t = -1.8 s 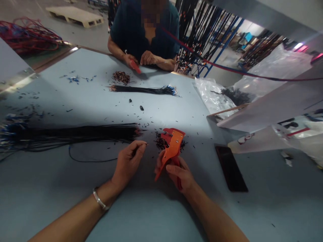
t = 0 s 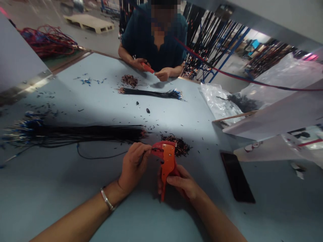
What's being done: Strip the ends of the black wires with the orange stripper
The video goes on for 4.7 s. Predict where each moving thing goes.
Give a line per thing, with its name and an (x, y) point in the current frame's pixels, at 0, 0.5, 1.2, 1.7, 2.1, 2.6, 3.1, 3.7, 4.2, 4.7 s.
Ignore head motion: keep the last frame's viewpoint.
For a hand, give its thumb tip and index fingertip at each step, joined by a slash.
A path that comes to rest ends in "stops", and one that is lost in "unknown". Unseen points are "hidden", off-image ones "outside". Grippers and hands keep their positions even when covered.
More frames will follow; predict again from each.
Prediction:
orange wire stripper: (169, 163) (169, 163) (170, 163) (173, 160) (173, 159) (174, 157) (159, 166) (161, 164) (162, 160) (181, 154)
thin black wire: (111, 157) (110, 157) (111, 157) (111, 157) (112, 157) (118, 160) (120, 159) (122, 158) (121, 158) (111, 159)
left hand: (150, 149)/(153, 152) (149, 150)/(153, 152) (149, 151)/(153, 152) (150, 149)/(152, 152) (150, 149)/(153, 151) (155, 153)/(156, 157) (156, 160)/(156, 158) (162, 164)/(164, 165) (162, 162)/(162, 163) (149, 146)/(151, 147)
right hand: (166, 179)/(159, 176) (166, 178)/(163, 180) (165, 176)/(166, 181) (169, 171)/(168, 176) (168, 174)/(163, 168) (165, 172)/(165, 170) (166, 173)/(163, 159) (169, 171)/(165, 160) (170, 171)/(166, 167) (173, 166)/(170, 157)

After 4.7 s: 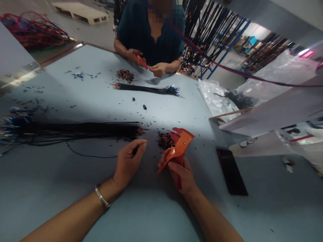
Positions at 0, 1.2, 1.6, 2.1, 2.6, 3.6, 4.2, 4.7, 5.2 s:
orange wire stripper: (177, 151) (164, 158) (165, 159) (166, 159) (167, 159) (166, 160) (167, 160) (168, 158) (172, 155)
right hand: (169, 163)/(166, 154) (161, 178)/(154, 170) (161, 175)/(156, 173) (163, 175)/(159, 176) (165, 176)/(159, 177) (163, 175)/(160, 178) (164, 172)/(164, 177) (163, 171)/(167, 178) (170, 165)/(166, 169)

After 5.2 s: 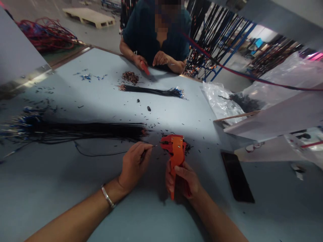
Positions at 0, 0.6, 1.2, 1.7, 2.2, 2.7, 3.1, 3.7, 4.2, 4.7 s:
orange wire stripper: (176, 157) (175, 157) (175, 157) (173, 158) (181, 158) (160, 166) (160, 164) (161, 162) (164, 158) (172, 156)
thin black wire: (112, 155) (111, 156) (111, 157) (112, 157) (112, 157) (120, 156) (122, 155) (123, 154) (127, 154) (114, 156)
left hand: (150, 148)/(154, 149) (150, 148)/(153, 147) (150, 148)/(151, 148) (150, 148)/(152, 149) (152, 149)/(152, 152) (159, 158)/(155, 160) (163, 164)/(161, 162) (166, 163)/(163, 163) (162, 157)/(162, 158) (148, 146)/(152, 145)
right hand: (175, 167)/(170, 171) (172, 171)/(164, 167) (173, 171)/(163, 166) (170, 174)/(161, 167) (169, 171)/(166, 166) (167, 172)/(164, 157) (168, 172)/(165, 155) (171, 170)/(166, 160) (169, 167)/(168, 164) (168, 172)/(163, 166)

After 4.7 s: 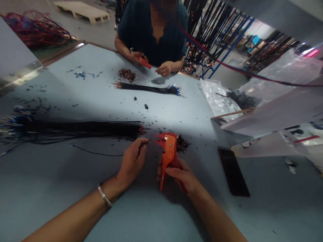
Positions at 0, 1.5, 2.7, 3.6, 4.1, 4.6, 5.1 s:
orange wire stripper: (169, 154) (168, 159) (169, 158) (171, 155) (157, 162) (157, 162) (158, 159)
thin black wire: (111, 155) (112, 146) (115, 141) (120, 144) (121, 143) (125, 144) (125, 143)
left hand: (145, 145)/(149, 143) (149, 147)/(152, 149) (148, 148)/(152, 150) (153, 150)/(153, 153) (156, 157)/(154, 155) (157, 160)/(156, 161) (161, 160)/(160, 158)
right hand: (166, 170)/(161, 164) (166, 177)/(159, 174) (164, 172)/(167, 177) (163, 172)/(162, 167) (164, 171)/(161, 156) (166, 169)/(163, 156) (168, 166)/(165, 161)

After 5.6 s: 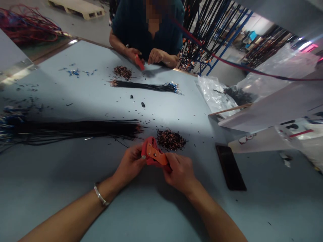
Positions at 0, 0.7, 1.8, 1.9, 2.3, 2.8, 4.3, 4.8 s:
orange wire stripper: (157, 156) (163, 153) (155, 156) (156, 156) (165, 151) (166, 153) (165, 158) (165, 158)
thin black wire: (121, 143) (118, 143) (121, 143) (122, 143) (121, 143) (111, 142) stops
left hand: (156, 155)/(155, 154) (152, 148)/(150, 155) (160, 159)/(157, 159) (160, 159)/(157, 159) (155, 150)/(154, 153) (145, 144)/(147, 145) (145, 145)/(148, 149) (144, 146)/(147, 148)
right hand: (167, 163)/(164, 161) (159, 169)/(162, 169) (166, 165)/(162, 160) (167, 165)/(163, 161) (166, 160)/(166, 159) (164, 169)/(157, 163) (163, 172)/(158, 173) (162, 172)/(159, 175)

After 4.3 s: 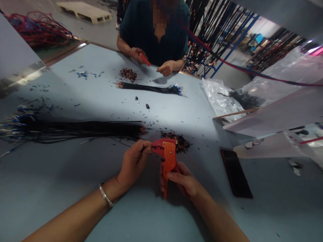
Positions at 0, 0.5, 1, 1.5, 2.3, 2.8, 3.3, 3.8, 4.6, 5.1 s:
orange wire stripper: (169, 160) (169, 161) (169, 159) (171, 158) (173, 155) (160, 165) (159, 160) (159, 158) (174, 152) (172, 155)
thin black wire: (118, 141) (118, 141) (118, 141) (119, 141) (121, 143) (126, 142) (129, 142) (130, 143) (128, 143) (124, 141)
left hand: (149, 147)/(152, 150) (149, 147)/(151, 150) (149, 147)/(152, 149) (150, 147)/(153, 148) (149, 146)/(151, 147) (157, 153)/(155, 154) (160, 160)/(158, 160) (163, 159)/(161, 159) (154, 147)/(155, 143) (147, 146)/(150, 146)
right hand: (167, 175)/(162, 175) (166, 175)/(163, 177) (164, 172)/(167, 177) (168, 170)/(166, 175) (167, 170)/(161, 164) (166, 172)/(163, 157) (167, 166)/(165, 151) (169, 165)/(165, 159) (168, 169)/(165, 164) (168, 174)/(162, 168)

